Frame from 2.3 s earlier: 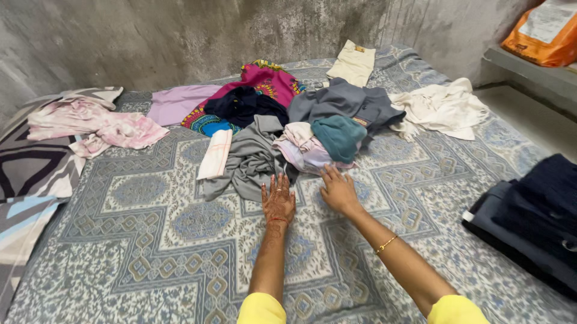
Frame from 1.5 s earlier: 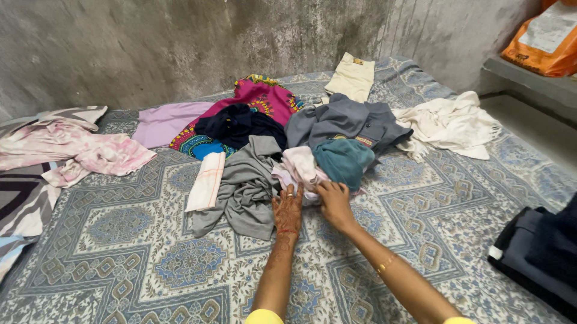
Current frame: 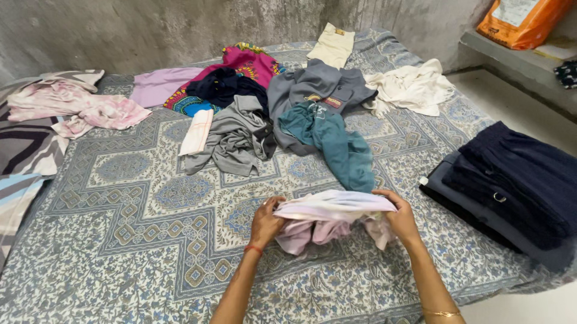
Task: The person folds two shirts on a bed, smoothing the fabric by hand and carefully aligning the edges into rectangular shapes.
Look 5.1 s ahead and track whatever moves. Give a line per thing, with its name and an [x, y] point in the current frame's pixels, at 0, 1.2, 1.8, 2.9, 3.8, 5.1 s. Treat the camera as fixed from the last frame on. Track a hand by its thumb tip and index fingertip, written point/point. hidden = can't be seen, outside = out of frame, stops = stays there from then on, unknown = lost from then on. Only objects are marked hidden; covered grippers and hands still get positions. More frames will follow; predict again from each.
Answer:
pastel tie-dye shirt: [332, 216] [336, 215] [385, 188] [310, 207] [278, 226] [270, 228]
left hand: [293, 215]/[285, 201] [269, 210]/[282, 209] [330, 142]/[336, 133] [232, 171]/[226, 149] [155, 169]/[150, 175] [174, 297]/[162, 298]
right hand: [381, 206]/[374, 193] [397, 223]/[394, 213] [473, 200]/[457, 189] [302, 283]/[302, 248] [210, 293]/[221, 290] [376, 252]/[361, 237]

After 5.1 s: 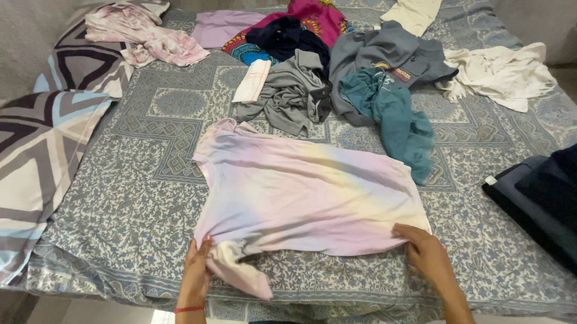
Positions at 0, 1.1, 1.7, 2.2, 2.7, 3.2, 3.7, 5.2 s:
pastel tie-dye shirt: [307, 198] [319, 204] [321, 202] [320, 203] [323, 202] [322, 201] [317, 201] [294, 163]
left hand: [207, 240]/[196, 239] [287, 249]/[279, 226] [261, 254]/[266, 233] [230, 183]/[225, 189] [213, 188]/[213, 190] [225, 210]/[230, 191] [294, 289]/[293, 262] [243, 159]/[245, 149]
right hand: [411, 245]/[398, 226] [325, 239]/[316, 229] [256, 217]/[257, 197] [251, 209]/[247, 195] [255, 204]/[252, 186] [262, 234]/[254, 205] [387, 262]/[371, 242] [348, 173]/[340, 158]

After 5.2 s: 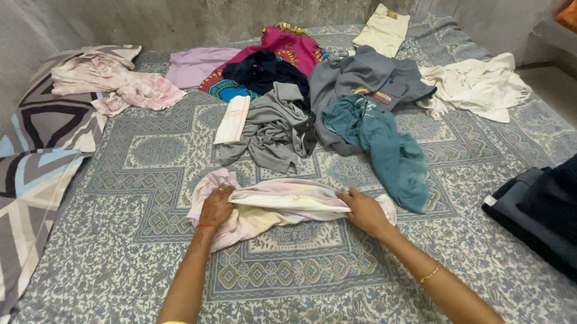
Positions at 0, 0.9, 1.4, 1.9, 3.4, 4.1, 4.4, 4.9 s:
pastel tie-dye shirt: [288, 204] [294, 235] [293, 198] [292, 197] [296, 207] [299, 229] [302, 234] [301, 237]
left hand: [232, 205]/[233, 193] [192, 204]/[190, 193] [210, 145]/[199, 142] [303, 266]/[293, 232] [220, 268]/[216, 252] [208, 319]/[232, 290] outside/[232, 299] [280, 273]/[281, 249]
right hand: [349, 211]/[338, 194] [375, 187]/[376, 186] [357, 143]/[364, 134] [306, 262]/[300, 225] [403, 242]/[394, 233] [440, 282]/[400, 270] [444, 299]/[403, 280] [376, 263]/[358, 245]

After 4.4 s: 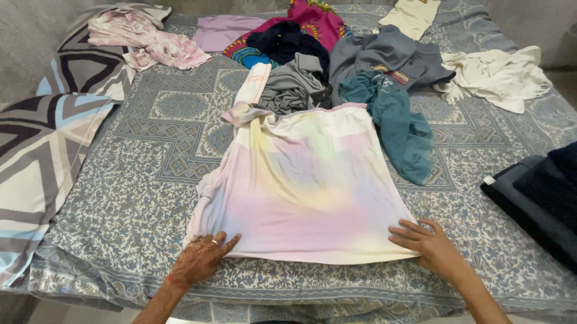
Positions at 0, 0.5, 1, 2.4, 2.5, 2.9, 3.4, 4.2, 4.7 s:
left hand: [218, 255]/[238, 237] [281, 216]/[284, 196] [282, 213]/[271, 191] [265, 182]/[254, 168] [248, 178]/[235, 165] [236, 157]/[218, 148] [222, 152]/[208, 144] [199, 182]/[192, 183] [187, 184]/[181, 197]
right hand: [423, 253]/[389, 235] [366, 217]/[353, 201] [352, 211]/[364, 190] [340, 178]/[352, 162] [358, 175]/[371, 160] [372, 156]/[386, 152] [377, 147]/[386, 144] [382, 154]/[390, 147] [262, 152]/[259, 150]

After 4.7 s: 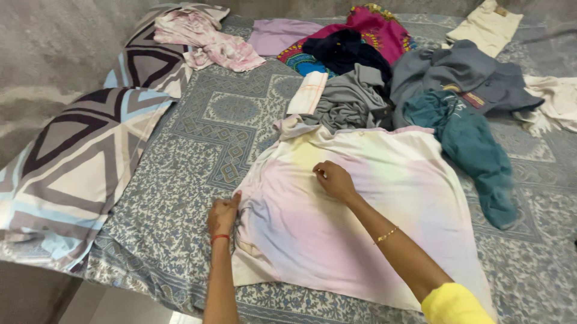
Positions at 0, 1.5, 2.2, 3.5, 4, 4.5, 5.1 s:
pastel tie-dye shirt: [352, 212] [347, 203] [347, 217] [350, 213] [351, 211] [345, 209] [344, 197]
left hand: [239, 194]/[231, 206] [227, 197]/[215, 201] [209, 207]/[206, 210] [226, 202]/[217, 190] [320, 296]/[317, 279] [296, 280]/[296, 265] [276, 236]/[273, 229]
right hand: [319, 174]/[316, 171] [252, 176]/[248, 153] [240, 267]/[236, 260] [274, 257]/[282, 219] [368, 306]/[354, 276] [470, 323]/[455, 290] [472, 284]/[465, 274]

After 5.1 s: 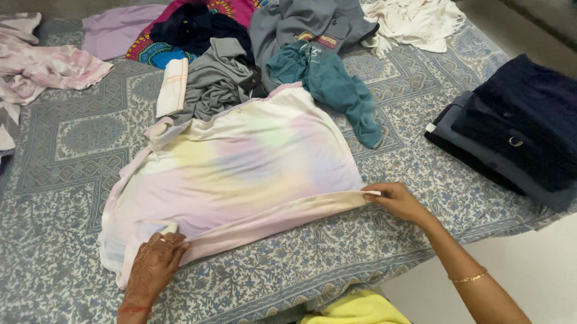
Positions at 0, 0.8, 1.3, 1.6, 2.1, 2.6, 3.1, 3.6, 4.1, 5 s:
pastel tie-dye shirt: [239, 176] [237, 167] [236, 164] [237, 169] [238, 168] [239, 170] [245, 184] [250, 202] [258, 195] [262, 187]
left hand: [186, 245]/[181, 240] [196, 205]/[189, 193] [280, 199]/[274, 180] [247, 213]/[231, 192] [221, 231]/[218, 207] [192, 236]/[206, 210] [188, 271]/[209, 240] [228, 277]/[220, 249] [269, 220]/[256, 198] [138, 299]/[130, 281]
right hand: [368, 199]/[362, 193] [345, 149]/[345, 138] [287, 195]/[289, 171] [325, 182]/[335, 158] [341, 189]/[334, 169] [359, 177]/[338, 166] [379, 199]/[354, 185] [375, 217]/[358, 195] [296, 207]/[293, 184] [163, 251]/[163, 243]

